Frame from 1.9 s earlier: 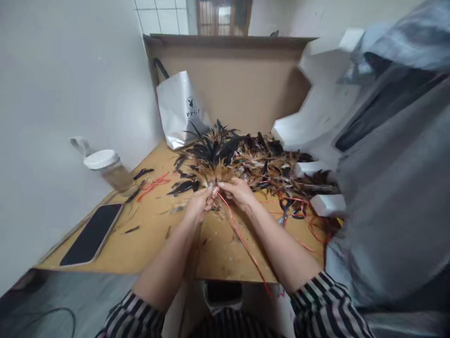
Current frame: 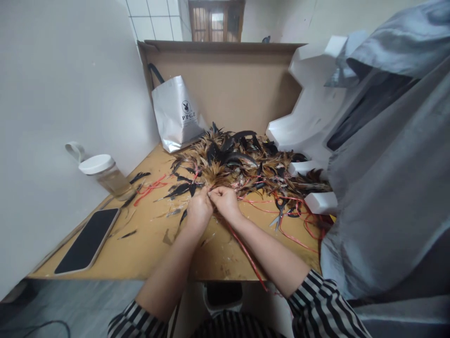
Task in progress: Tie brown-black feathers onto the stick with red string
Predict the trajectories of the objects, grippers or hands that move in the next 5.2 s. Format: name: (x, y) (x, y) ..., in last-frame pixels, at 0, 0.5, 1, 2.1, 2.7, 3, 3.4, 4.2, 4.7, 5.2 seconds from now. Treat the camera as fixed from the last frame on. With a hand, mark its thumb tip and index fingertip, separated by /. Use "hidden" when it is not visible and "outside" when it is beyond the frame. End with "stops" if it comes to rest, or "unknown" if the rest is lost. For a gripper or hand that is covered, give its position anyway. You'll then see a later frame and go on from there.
stick with brown-black feathers: (212, 183) (214, 182) (215, 181) (213, 182) (212, 183) (200, 181) stops
long red string: (245, 250) (242, 248) (242, 246) (244, 241) (245, 240) (261, 224) (256, 216) (255, 212) (256, 213) (256, 216)
left hand: (209, 197)/(213, 189) (215, 197)/(219, 189) (216, 194)/(216, 195) (217, 192)/(216, 196) (217, 192)/(214, 199) (205, 187)/(202, 189) (200, 187)/(198, 185) (202, 188)/(201, 186) stops
right hand: (209, 193)/(210, 199) (210, 191)/(216, 197) (212, 190)/(216, 195) (212, 191)/(216, 197) (214, 192)/(213, 197) (233, 182)/(234, 191) (247, 184)/(245, 184) (248, 184)/(245, 182) (259, 173)/(255, 168) (246, 186)/(245, 190)

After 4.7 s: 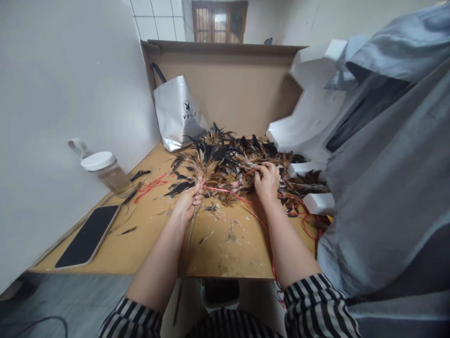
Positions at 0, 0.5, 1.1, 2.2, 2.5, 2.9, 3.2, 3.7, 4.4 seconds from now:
long red string: (255, 212) (254, 215) (255, 222) (243, 234) (244, 229) (244, 230) (242, 229) (245, 232) (238, 232)
small brown feather tuft: hidden hidden hidden (243, 193) (234, 175) (211, 176) stops
left hand: (202, 187)/(201, 186) (203, 187)/(202, 185) (202, 187)/(202, 184) (201, 187)/(202, 185) (204, 186)/(206, 184) (208, 188)/(208, 189) (209, 189)/(209, 190) (209, 192)/(210, 193) (210, 186)/(207, 194)
right hand: (258, 173)/(254, 168) (245, 185)/(244, 189) (255, 175)/(252, 174) (250, 197)/(247, 197) (242, 179)/(237, 177) (215, 183)/(208, 183) (214, 186)/(208, 187) (213, 187)/(208, 188) (227, 179)/(223, 173)

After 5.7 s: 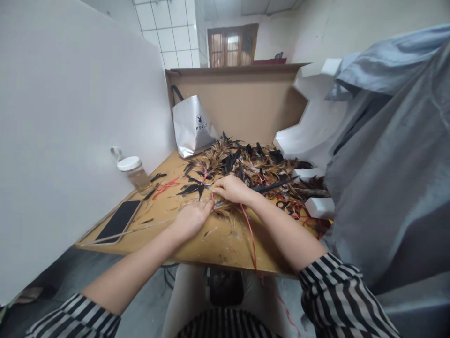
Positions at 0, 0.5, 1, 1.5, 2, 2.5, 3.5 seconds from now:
stick with brown-black feathers: (219, 206) (213, 214) (215, 233) (202, 226) (202, 226) (204, 226) (202, 213)
long red string: (250, 228) (249, 228) (246, 231) (233, 248) (233, 253) (235, 253) (247, 238)
left hand: (206, 210)/(212, 202) (196, 220)/(206, 212) (193, 240)/(212, 231) (194, 231)/(196, 203) (193, 231)/(194, 203) (195, 229)/(197, 202) (192, 222)/(197, 215)
right hand: (213, 190)/(213, 195) (211, 196)/(213, 195) (195, 194)/(201, 195) (196, 210)/(205, 215) (200, 225)/(198, 229) (198, 228)/(201, 228) (221, 190)/(218, 197)

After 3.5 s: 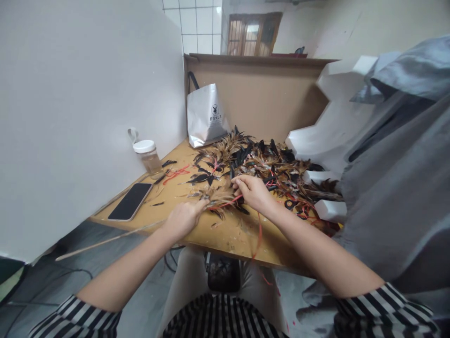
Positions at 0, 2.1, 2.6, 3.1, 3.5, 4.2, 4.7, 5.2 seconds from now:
stick with brown-black feathers: (214, 202) (200, 177) (172, 171) (212, 172) (222, 173) (230, 178) (232, 176) (233, 177)
long red string: (259, 230) hidden hidden (231, 233) (245, 234) (245, 237) (247, 236) (250, 235)
left hand: (204, 209)/(208, 203) (195, 180)/(193, 186) (171, 177)/(170, 175) (211, 180)/(210, 179) (223, 176)/(222, 178) (230, 180)/(229, 183) (234, 183)/(233, 184) (231, 186)/(222, 171)

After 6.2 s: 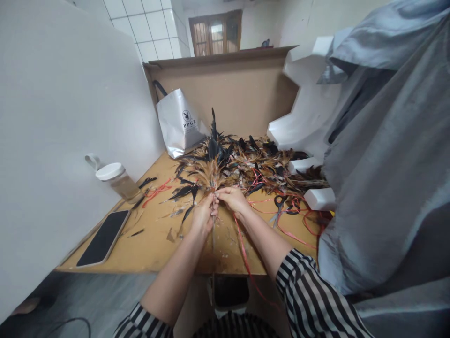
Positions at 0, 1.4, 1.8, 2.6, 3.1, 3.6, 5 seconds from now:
stick with brown-black feathers: (213, 185) (203, 186) (201, 186) (200, 186) (208, 187) (211, 189) (213, 188)
long red string: (242, 246) (240, 237) (235, 235) (233, 238) (238, 236) stops
small brown feather tuft: hidden hidden (229, 190) (220, 189) (216, 183) stops
left hand: (216, 193)/(216, 196) (206, 195)/(206, 192) (204, 195)/(203, 191) (201, 195)/(200, 192) (209, 195)/(208, 195) (212, 197)/(212, 196) (213, 196)/(212, 196)
right hand: (215, 194)/(215, 194) (218, 192)/(218, 194) (236, 181)/(235, 182) (225, 194)/(223, 197) (223, 189)/(216, 188) (219, 190)/(213, 190) (215, 190)/(218, 192)

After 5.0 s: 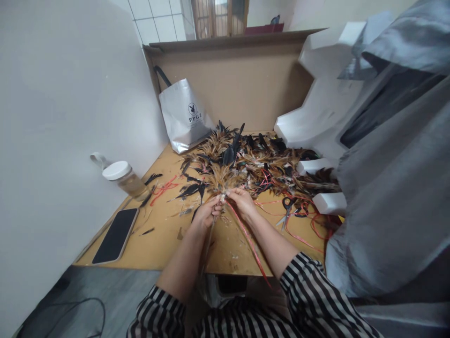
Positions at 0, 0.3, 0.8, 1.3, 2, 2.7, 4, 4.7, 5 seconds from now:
small brown feather tuft: (226, 187) (235, 182) hidden hidden hidden hidden hidden hidden hidden
small brown feather tuft: hidden hidden (234, 187) (232, 185) (221, 185) (220, 183) (220, 182) (222, 185) (226, 184)
right hand: (226, 193)/(228, 194) (233, 188)/(237, 190) (298, 178)/(299, 171) (232, 188)/(236, 190) (220, 191)/(225, 193) (218, 192)/(221, 195) (224, 194)/(222, 191) (220, 198)/(221, 201) (220, 195)/(224, 200)

